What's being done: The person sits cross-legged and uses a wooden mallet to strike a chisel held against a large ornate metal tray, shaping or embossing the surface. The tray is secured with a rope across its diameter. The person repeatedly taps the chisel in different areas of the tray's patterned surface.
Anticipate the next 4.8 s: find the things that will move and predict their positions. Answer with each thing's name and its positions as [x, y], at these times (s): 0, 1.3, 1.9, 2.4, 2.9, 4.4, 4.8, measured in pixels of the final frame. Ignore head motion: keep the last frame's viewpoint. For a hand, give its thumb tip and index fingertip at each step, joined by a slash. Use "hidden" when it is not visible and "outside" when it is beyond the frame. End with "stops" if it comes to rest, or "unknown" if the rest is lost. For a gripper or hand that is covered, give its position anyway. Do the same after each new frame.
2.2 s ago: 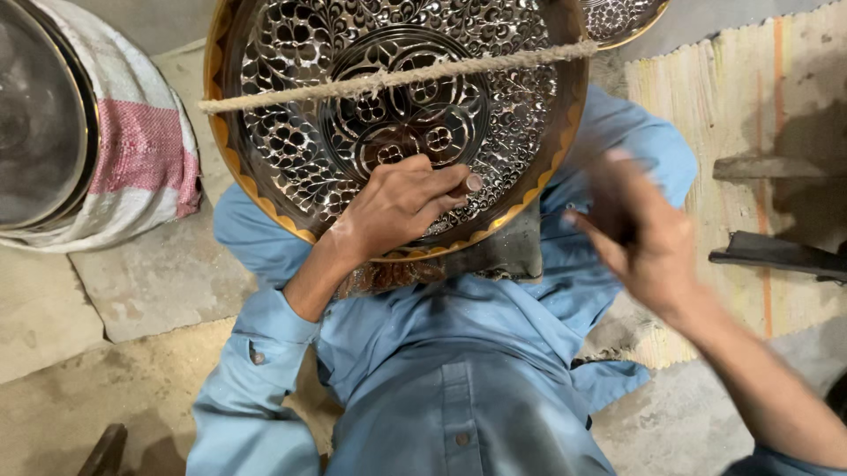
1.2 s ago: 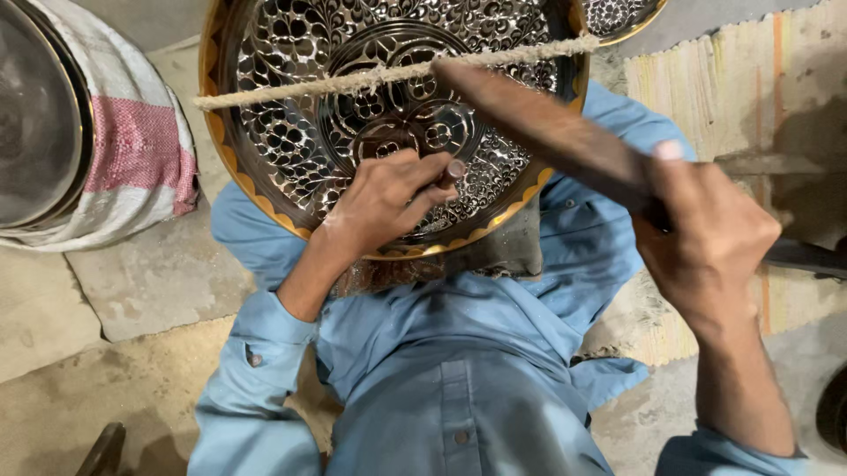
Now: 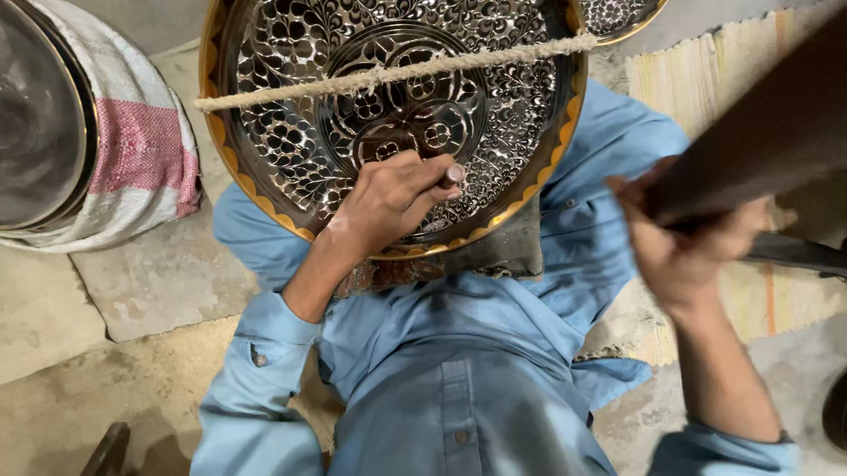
dark wooden mallet stick: [761, 132] [665, 109] [643, 120] [518, 152] [509, 141] [479, 156] [472, 146]
small metal chisel: [450, 177] [455, 175] [458, 175] [406, 182] [418, 183] hidden [418, 180]
left hand: [451, 192]/[451, 173] [443, 190]/[450, 173] [447, 193]/[452, 178] [438, 188]/[426, 181] [440, 185]/[433, 185] [434, 176]/[431, 173] [439, 177]/[432, 167]
right hand: [626, 192]/[671, 163] [589, 195]/[675, 116] [587, 202]/[646, 128] [622, 198]/[613, 132] [657, 145]/[629, 104] [589, 140]/[545, 82] [593, 134]/[529, 97]

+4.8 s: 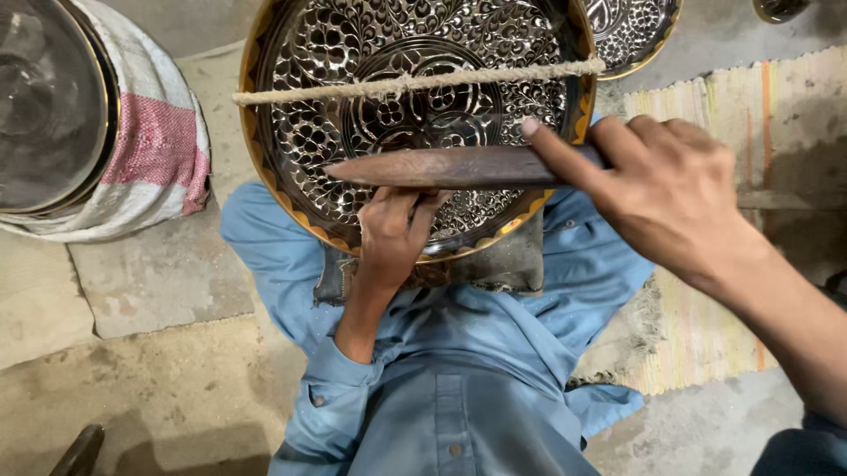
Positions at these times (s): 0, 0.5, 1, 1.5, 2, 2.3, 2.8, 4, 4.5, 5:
dark wooden mallet stick: [476, 167] [458, 114] [471, 155] [545, 113] [502, 139] [561, 108] [504, 131] [498, 145] [524, 117] [484, 128]
small metal chisel: [421, 196] [424, 187] [426, 186] [396, 170] [432, 168] [440, 162] [438, 157] [435, 167] [445, 156] [433, 160]
left hand: [442, 194]/[436, 184] [440, 189]/[433, 180] [444, 191]/[440, 187] [424, 188]/[412, 158] [441, 187]/[437, 161] [440, 180]/[444, 156] [438, 178]/[440, 156] [444, 177]/[449, 170] [441, 175]/[448, 151] [435, 181]/[435, 153]
right hand: [592, 163]/[533, 123] [563, 177]/[554, 92] [589, 155]/[538, 112] [553, 240]/[584, 142] [599, 203]/[584, 144] [597, 182]/[649, 121] [576, 205]/[574, 134] [578, 196]/[566, 138] [570, 178]/[576, 127] [585, 195]/[566, 125]

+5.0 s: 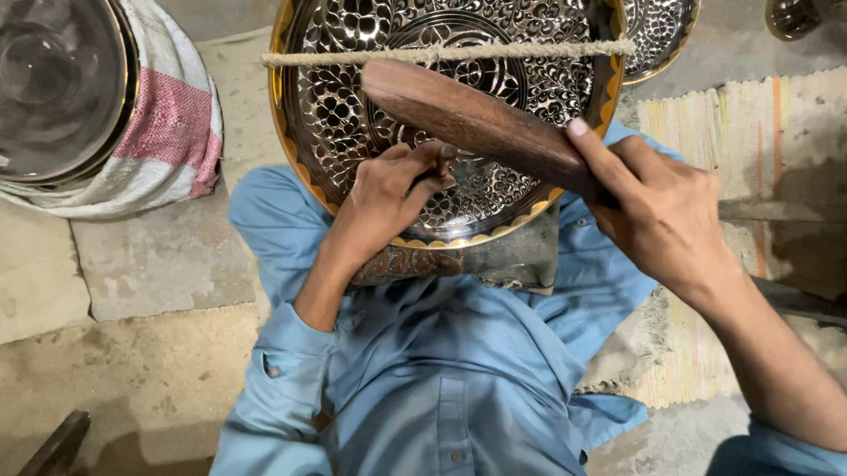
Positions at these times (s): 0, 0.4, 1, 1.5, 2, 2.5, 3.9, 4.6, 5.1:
dark wooden mallet stick: [496, 130] [486, 136] [547, 102] [497, 135] [493, 154] [491, 147] [483, 138] [531, 122] [499, 145]
left hand: [444, 180]/[446, 153] [444, 180]/[439, 167] [437, 184]/[439, 161] [445, 181]/[452, 162] [450, 181]/[456, 165] [462, 178]/[467, 165] [433, 184]/[433, 150] [436, 189]/[434, 161] [439, 187]/[446, 162]
right hand: [594, 201]/[580, 128] [571, 201]/[586, 122] [564, 188]/[609, 104] [576, 193]/[579, 125] [590, 203]/[563, 153] [584, 186]/[558, 149] [569, 187]/[567, 130] [569, 192]/[591, 120] [575, 190]/[580, 129]

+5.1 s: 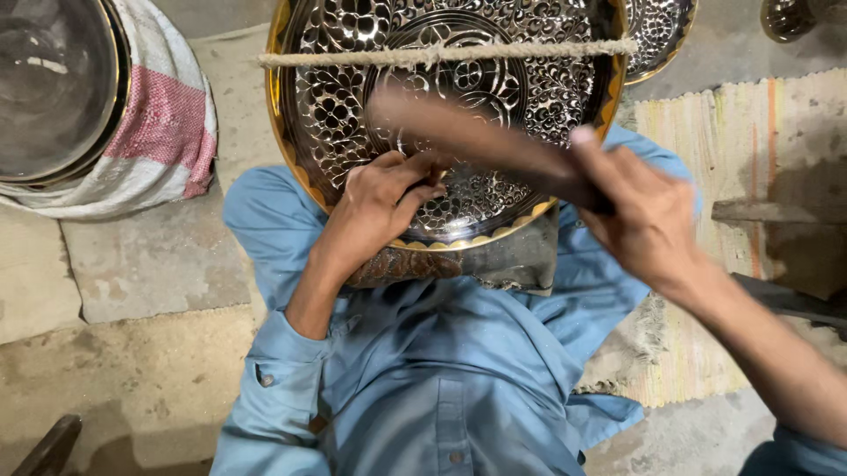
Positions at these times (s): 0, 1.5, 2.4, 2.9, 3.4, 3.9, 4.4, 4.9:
dark wooden mallet stick: [496, 145] [440, 128] [460, 131] [471, 120] [467, 151] [511, 99] [480, 145] [461, 154]
small metal chisel: [435, 169] [411, 180] [415, 177] [418, 177] [422, 180] [427, 173] [417, 176] [398, 201]
left hand: [436, 187]/[443, 163] [427, 191]/[413, 171] [431, 194]/[416, 168] [427, 195]/[420, 167] [431, 194]/[424, 175] [431, 190]/[426, 162] [428, 187]/[422, 176] [423, 201]/[413, 207]
right hand: [572, 191]/[577, 130] [540, 190]/[518, 124] [565, 183]/[545, 107] [552, 189]/[532, 137] [571, 182]/[541, 121] [579, 164]/[617, 75] [588, 191]/[549, 126] [593, 167]/[523, 118]

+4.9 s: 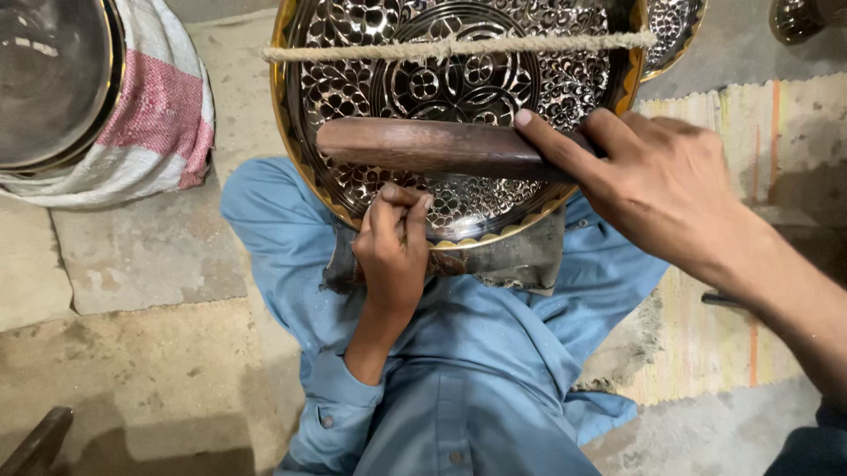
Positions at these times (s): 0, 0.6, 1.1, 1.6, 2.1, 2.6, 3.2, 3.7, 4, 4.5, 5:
dark wooden mallet stick: [463, 149] [448, 158] [404, 107] [407, 138] [420, 110] [439, 132] [456, 178] [442, 151] [451, 141] [555, 138] [647, 259]
small metal chisel: [398, 196] [398, 199] [398, 199] [399, 198] [403, 196] [404, 195] [408, 193] [410, 191] [409, 187] [365, 182] [465, 197]
left hand: [424, 196]/[413, 202] [422, 199]/[408, 195] [421, 204]/[412, 207] [422, 202]/[416, 203] [422, 204]/[415, 204] [424, 202]/[417, 202] [420, 203]/[413, 201] [424, 198]/[419, 192] [425, 195]/[416, 187] [393, 188]/[389, 180] [458, 225]/[478, 194]
right hand: [596, 166]/[528, 114] [582, 158]/[507, 102] [561, 175]/[531, 71] [559, 182]/[523, 94] [559, 189]/[528, 81] [555, 193]/[517, 106] [593, 190]/[530, 144] [601, 174]/[526, 121] [597, 165]/[543, 123] [599, 231]/[613, 159] [554, 349]/[564, 305]

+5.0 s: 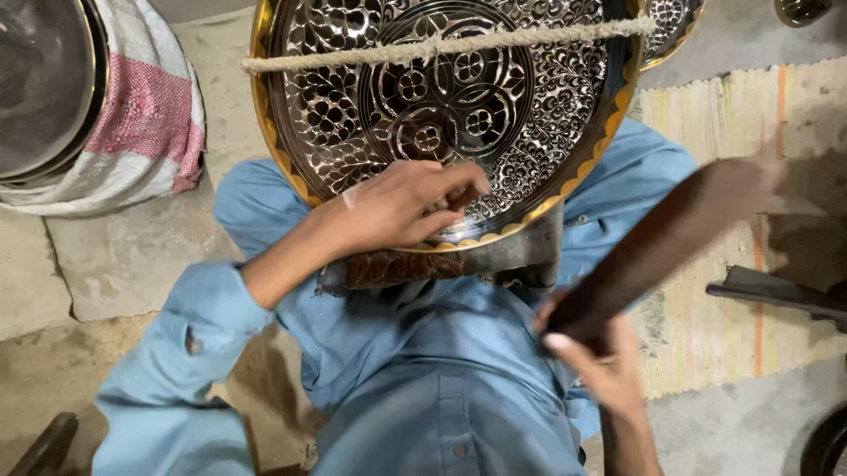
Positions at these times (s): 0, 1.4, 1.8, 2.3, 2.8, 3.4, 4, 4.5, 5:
dark wooden mallet stick: [648, 251] [571, 263] [594, 233] [554, 237] [579, 242] [661, 239] [614, 247] [580, 247] [582, 239]
small metal chisel: [463, 193] [482, 214] [479, 208] [471, 213] [477, 214] stops
left hand: [457, 221]/[476, 189] [443, 221]/[493, 210] [447, 221]/[494, 199] [446, 218]/[487, 196] [439, 222]/[490, 207] [440, 223]/[488, 214] [436, 222]/[487, 218] [461, 226]/[494, 195] [446, 228]/[495, 207]
right hand: [556, 344]/[565, 300] [553, 317]/[599, 288] [606, 279]/[651, 250] [598, 279]/[610, 256] [592, 276]/[630, 250] [590, 279]/[626, 247] [589, 279]/[616, 255] [589, 290]/[614, 248] [607, 282]/[640, 244]

